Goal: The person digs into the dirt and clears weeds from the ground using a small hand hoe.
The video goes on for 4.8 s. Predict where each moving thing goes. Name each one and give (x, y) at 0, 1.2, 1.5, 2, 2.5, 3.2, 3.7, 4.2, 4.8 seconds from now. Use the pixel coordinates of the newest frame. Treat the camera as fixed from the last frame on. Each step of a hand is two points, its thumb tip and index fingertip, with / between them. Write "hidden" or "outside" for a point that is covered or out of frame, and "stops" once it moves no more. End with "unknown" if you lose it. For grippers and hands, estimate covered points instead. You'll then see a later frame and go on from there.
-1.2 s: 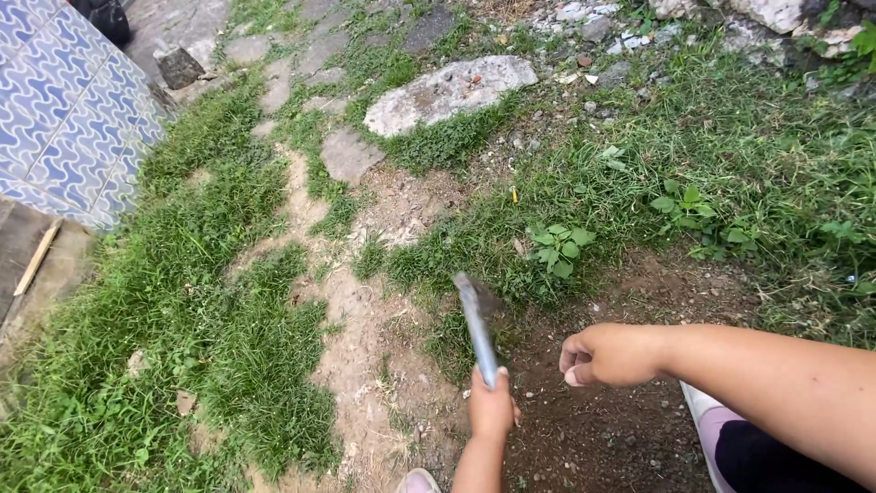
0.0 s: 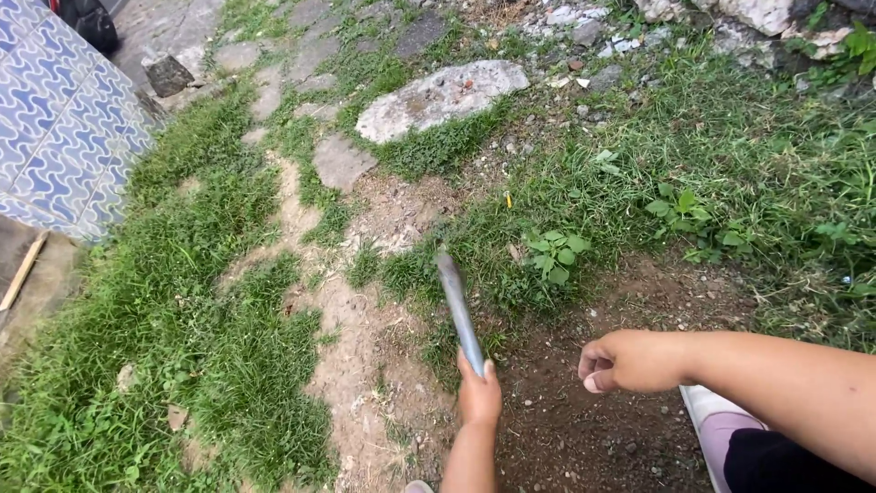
small hand hoe with metal handle: (460, 312) (479, 351) (488, 382) (487, 353) (504, 364) (498, 363) (519, 364) (485, 316) (490, 340)
left hand: (488, 365)/(459, 348) (502, 404)/(475, 387) (508, 425)/(488, 416) (510, 405)/(483, 387) (526, 411)/(511, 397) (521, 406)/(514, 405) (540, 418)/(523, 415) (521, 377)/(497, 363) (521, 390)/(514, 390)

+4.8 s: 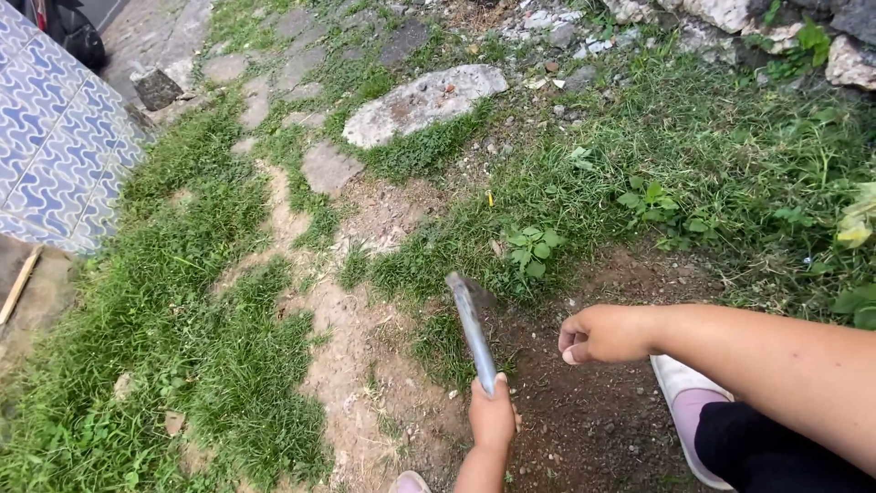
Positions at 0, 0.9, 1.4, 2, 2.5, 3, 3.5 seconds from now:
small hand hoe with metal handle: (472, 331) (462, 306) (497, 341) (488, 361) (504, 359) (478, 333) (512, 350)
left hand: (502, 377)/(496, 378) (494, 355)/(488, 357) (518, 385)/(513, 395) (509, 402)/(508, 413) (513, 405)/(498, 408) (500, 382)/(495, 391) (530, 399)/(518, 408)

